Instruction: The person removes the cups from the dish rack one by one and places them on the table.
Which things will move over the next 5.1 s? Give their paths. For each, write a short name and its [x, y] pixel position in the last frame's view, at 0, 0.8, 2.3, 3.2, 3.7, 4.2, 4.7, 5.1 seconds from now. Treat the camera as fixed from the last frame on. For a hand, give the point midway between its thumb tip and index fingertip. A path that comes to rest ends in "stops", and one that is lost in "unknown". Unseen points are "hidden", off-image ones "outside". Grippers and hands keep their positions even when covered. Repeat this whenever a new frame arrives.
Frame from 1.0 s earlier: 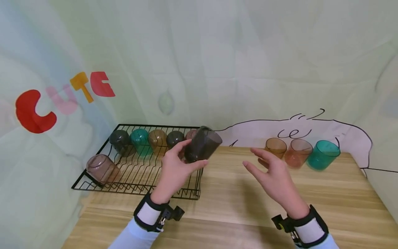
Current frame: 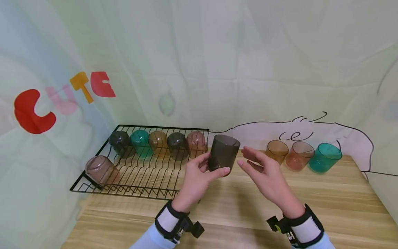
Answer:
smoky gray cup: [223, 154] [230, 158] [232, 163] [252, 156] [251, 153] [253, 154] [256, 154] [257, 154]
left hand: [213, 159] [223, 165] [224, 170] [207, 160] [206, 162] [207, 164] [206, 166] [181, 162]
right hand: [233, 153] [232, 150] [230, 156] [247, 152] [245, 149] [247, 149] [251, 150] [253, 150]

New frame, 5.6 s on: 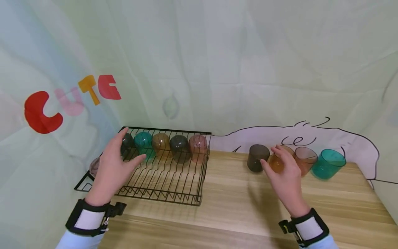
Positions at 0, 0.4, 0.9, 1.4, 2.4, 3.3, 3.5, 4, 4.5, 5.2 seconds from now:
translucent pink cup: [96, 168] [96, 168] [108, 169] [117, 170] [140, 160] [195, 155] [199, 159] [213, 157] [220, 159] [224, 158]
left hand: [131, 142] [127, 147] [125, 154] [114, 162] [129, 159] [175, 155] [184, 157] [199, 156] [207, 159] [212, 160]
right hand: [258, 155] [256, 172] [248, 180] [243, 183] [244, 178] [241, 167] [241, 166] [238, 165] [231, 163] [233, 158]

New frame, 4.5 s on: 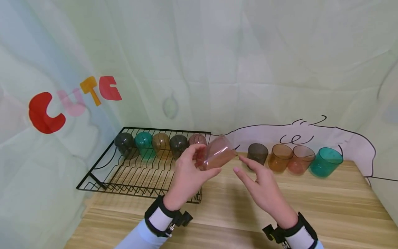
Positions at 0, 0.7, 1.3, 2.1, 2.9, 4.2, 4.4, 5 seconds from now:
translucent pink cup: [215, 154] [221, 155] [227, 157] [230, 162] [228, 162] [233, 154] stops
left hand: [205, 157] [211, 159] [218, 163] [222, 169] [216, 168] [206, 166] [206, 166] [188, 153]
right hand: [229, 161] [231, 156] [232, 152] [228, 156] [226, 156] [226, 151] stops

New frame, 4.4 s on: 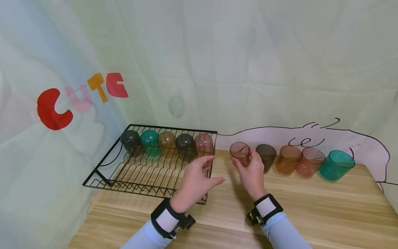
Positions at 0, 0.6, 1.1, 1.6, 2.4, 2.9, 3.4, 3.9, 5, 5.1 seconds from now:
smoky gray cup: [131, 142] [131, 142] [131, 142] [131, 142] [139, 139] [137, 147] [130, 152] [130, 149] [205, 146] [210, 145]
left hand: [213, 167] [195, 153] [151, 130] [138, 135] [133, 139] [129, 141] [122, 142] [120, 144] [188, 144] [192, 145]
right hand: [233, 152] [235, 152] [246, 159] [265, 178] [257, 184] [258, 183] [257, 183] [258, 180] [254, 173] [253, 173]

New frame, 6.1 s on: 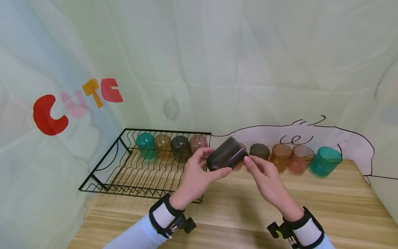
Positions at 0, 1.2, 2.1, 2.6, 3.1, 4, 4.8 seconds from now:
smoky gray cup: [226, 155] [232, 167] [272, 156] [322, 167] [336, 177] stops
left hand: [214, 158] [224, 174] [207, 161] [190, 154] [188, 156] [169, 145] [141, 140]
right hand: [236, 157] [231, 160] [271, 152] [319, 163] [332, 172] [336, 175] [269, 170]

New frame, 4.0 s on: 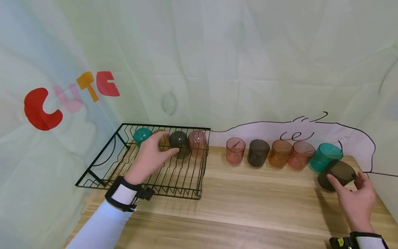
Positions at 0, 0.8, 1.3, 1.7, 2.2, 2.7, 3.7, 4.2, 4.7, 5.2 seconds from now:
translucent teal cup: [142, 138] [142, 138] [142, 138] [142, 138] [144, 144] [134, 146] [192, 146] [209, 155] [216, 159] [216, 162]
left hand: [167, 141] [139, 136] [138, 137] [141, 138] [138, 140] [128, 138] [185, 143] [200, 156] [206, 160] [208, 164]
right hand: [336, 172] [269, 167] [242, 183] [236, 180] [236, 179] [237, 178] [239, 172] [231, 167] [228, 166] [230, 164]

